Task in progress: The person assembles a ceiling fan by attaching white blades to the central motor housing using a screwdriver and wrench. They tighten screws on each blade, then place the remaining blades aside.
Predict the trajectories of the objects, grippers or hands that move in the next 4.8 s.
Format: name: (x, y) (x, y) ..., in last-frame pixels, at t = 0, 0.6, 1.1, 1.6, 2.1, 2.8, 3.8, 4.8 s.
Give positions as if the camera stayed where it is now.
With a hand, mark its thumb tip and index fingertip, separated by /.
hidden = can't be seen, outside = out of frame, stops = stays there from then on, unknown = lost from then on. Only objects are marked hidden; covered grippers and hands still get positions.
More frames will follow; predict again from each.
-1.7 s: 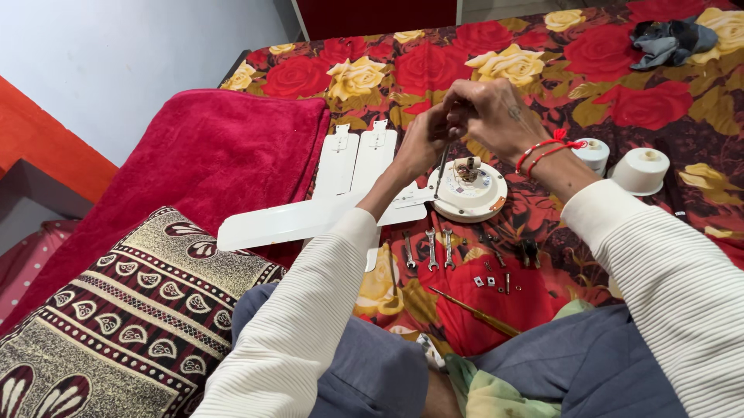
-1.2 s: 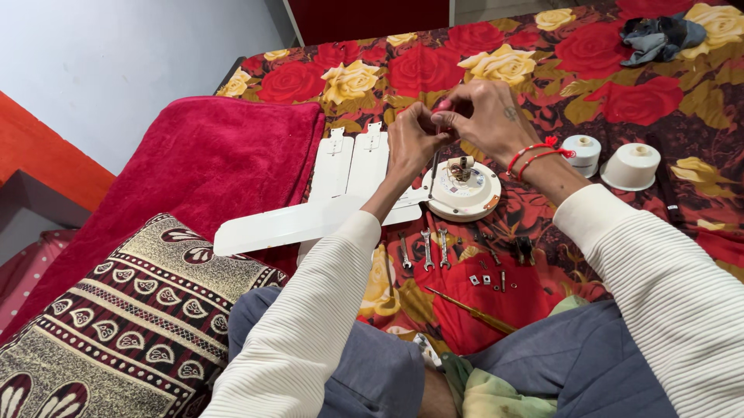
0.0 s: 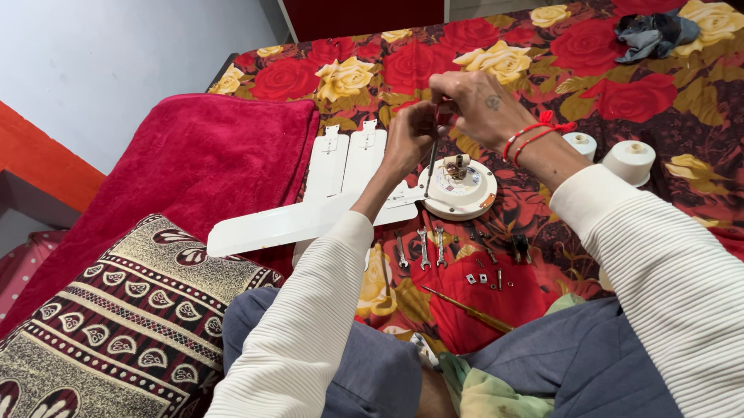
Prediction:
left hand: (440, 129)/(442, 112) (432, 131)/(431, 108) (447, 127)/(434, 112) (426, 127)/(435, 109) (432, 119)/(427, 111) (442, 123)/(434, 105) (436, 128)/(439, 117) (438, 127)/(443, 108)
right hand: (445, 110)/(447, 101) (426, 104)/(414, 94) (412, 86)/(413, 73) (414, 79)/(424, 83) (422, 85)/(419, 82) (436, 91)/(430, 83) (421, 96)/(410, 86) (430, 98)/(417, 84)

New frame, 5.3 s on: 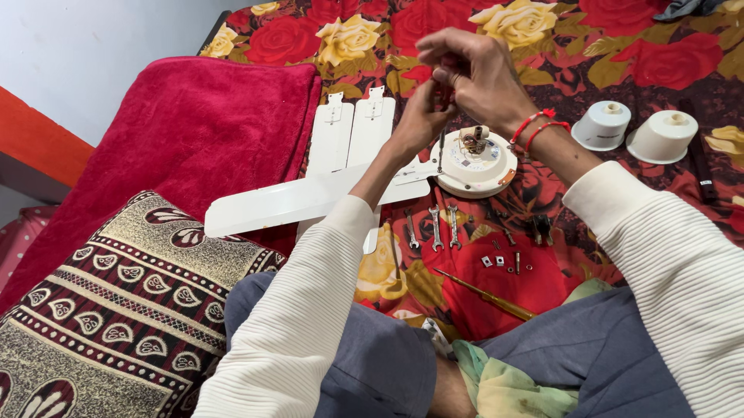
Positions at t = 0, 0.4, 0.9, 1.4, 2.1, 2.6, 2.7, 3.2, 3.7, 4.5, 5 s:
red-handled screwdriver: (443, 121) (443, 116) (447, 114) (442, 116) (446, 117) (440, 120) (440, 110) (385, 232) (383, 245) stops
left hand: (460, 108)/(453, 84) (456, 105)/(453, 94) (455, 96)/(449, 81) (452, 101)/(449, 85) (457, 100)/(447, 81) (446, 108)/(446, 80) (445, 108)/(443, 87) (390, 205)/(371, 178) (383, 228)/(358, 196) (384, 226)/(356, 193) (390, 226)/(362, 194)
right hand: (444, 70)/(423, 45) (436, 69)/(442, 49) (443, 60)/(445, 44) (433, 65)/(435, 41) (445, 69)/(440, 49) (444, 76)/(426, 47) (437, 72)/(426, 42) (446, 155)/(446, 149) (435, 175)/(444, 171) (450, 176)/(456, 169) (477, 239)/(481, 235)

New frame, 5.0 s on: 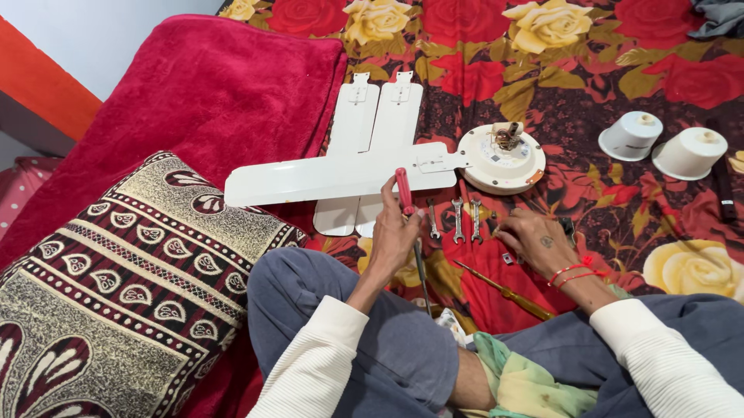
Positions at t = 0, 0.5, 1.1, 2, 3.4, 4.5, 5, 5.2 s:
red-handled screwdriver: (413, 230) (416, 230) (421, 232) (476, 208) (465, 90) (452, 87) (455, 87) (451, 104)
left hand: (420, 211)/(394, 176) (421, 209)/(397, 173) (428, 215)/(413, 191) (475, 231)/(471, 207) (431, 204)/(425, 195) (431, 206)/(426, 196) (430, 203)/(425, 193) (430, 200)/(426, 191)
right hand: (501, 234)/(504, 231) (504, 237)/(503, 228) (504, 230)/(506, 222) (475, 196)/(492, 153) (468, 55)/(479, 34) (446, 41)/(451, 27) (475, 15)/(465, 38) (477, 21)/(469, 52)

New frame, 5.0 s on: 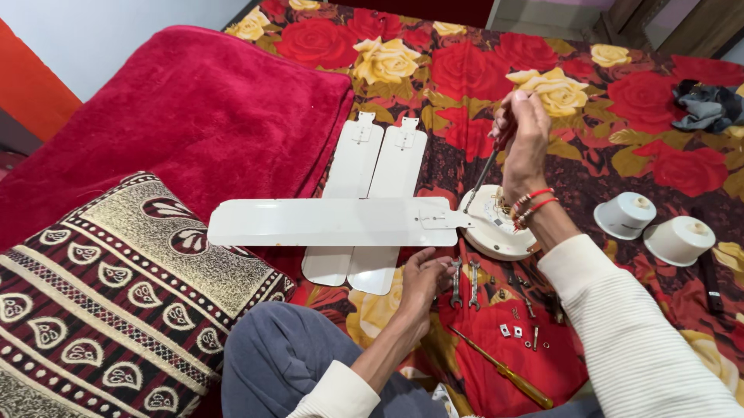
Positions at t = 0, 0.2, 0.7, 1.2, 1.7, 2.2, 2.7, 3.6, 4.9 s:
red-handled screwdriver: (491, 158) (481, 173) (494, 161) (508, 165) (490, 159) (491, 163) (499, 161) (509, 170) (503, 172)
left hand: (440, 266)/(432, 252) (440, 263)/(434, 250) (443, 262)/(438, 250) (442, 264)/(439, 252) (463, 228)/(456, 212) (497, 138)/(500, 124) (498, 148)/(504, 129) (522, 151)/(524, 129) (497, 156)/(501, 141)
right hand: (523, 92)/(508, 112) (521, 97)/(508, 125) (536, 90)/(531, 123) (562, 103)/(540, 123) (511, 85)/(493, 106) (499, 105)/(523, 106) (512, 119)/(526, 115) (528, 133)/(543, 123) (525, 149)/(517, 127)

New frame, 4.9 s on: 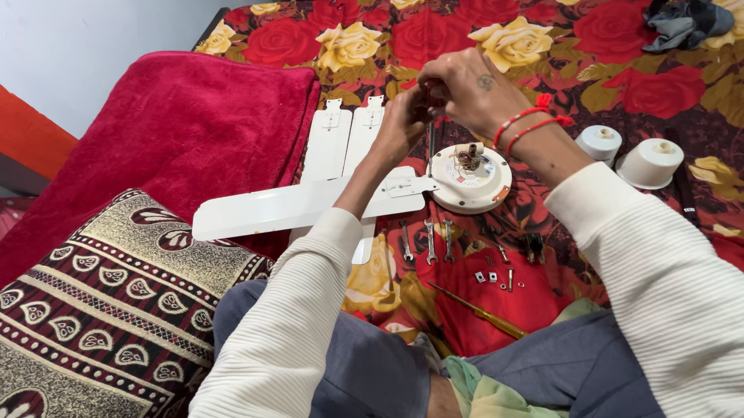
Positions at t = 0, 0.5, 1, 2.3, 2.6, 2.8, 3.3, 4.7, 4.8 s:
left hand: (433, 112)/(433, 97) (439, 116)/(441, 93) (438, 116)/(433, 92) (446, 111)/(439, 90) (442, 108)/(434, 95) (447, 106)/(442, 86) (440, 113)/(446, 85) (440, 114)/(444, 91) (435, 117)/(435, 102)
right hand: (436, 99)/(423, 80) (447, 84)/(424, 67) (433, 83)/(420, 66) (436, 78)/(435, 60) (434, 77)/(439, 57) (441, 71)/(439, 56) (442, 74)/(435, 54) (436, 83)/(436, 54) (429, 92)/(440, 59)

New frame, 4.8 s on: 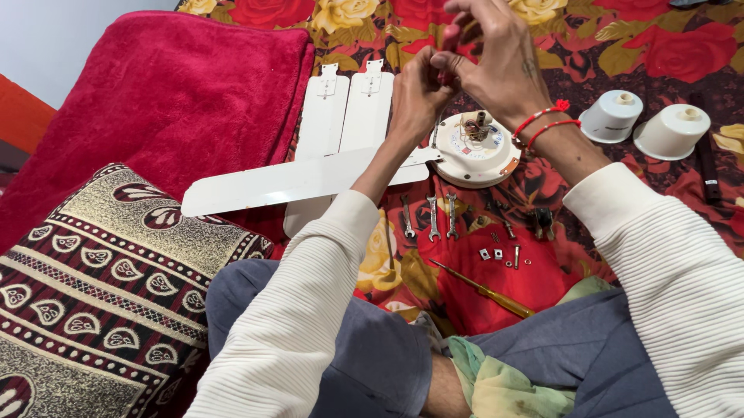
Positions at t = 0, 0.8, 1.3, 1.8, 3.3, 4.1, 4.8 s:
red-handled screwdriver: (445, 81) (405, 115) (391, 196) (431, 301) (422, 311) (429, 310) (432, 309)
white fan blade: (305, 181) (305, 181) (305, 181) (305, 181) (305, 181) (305, 181) (323, 184)
left hand: (444, 88)/(444, 70) (410, 110)/(411, 91) (390, 213)/(392, 193) (421, 299)/(431, 291) (417, 316)/(424, 299) (427, 315)/(429, 297) (337, 192)/(339, 192)
right hand: (439, 58)/(452, 18) (444, 65)/(439, 56) (441, 154)/(438, 150) (433, 152)/(439, 154) (474, 243)/(480, 235) (477, 241)/(488, 239) (488, 239)/(494, 235)

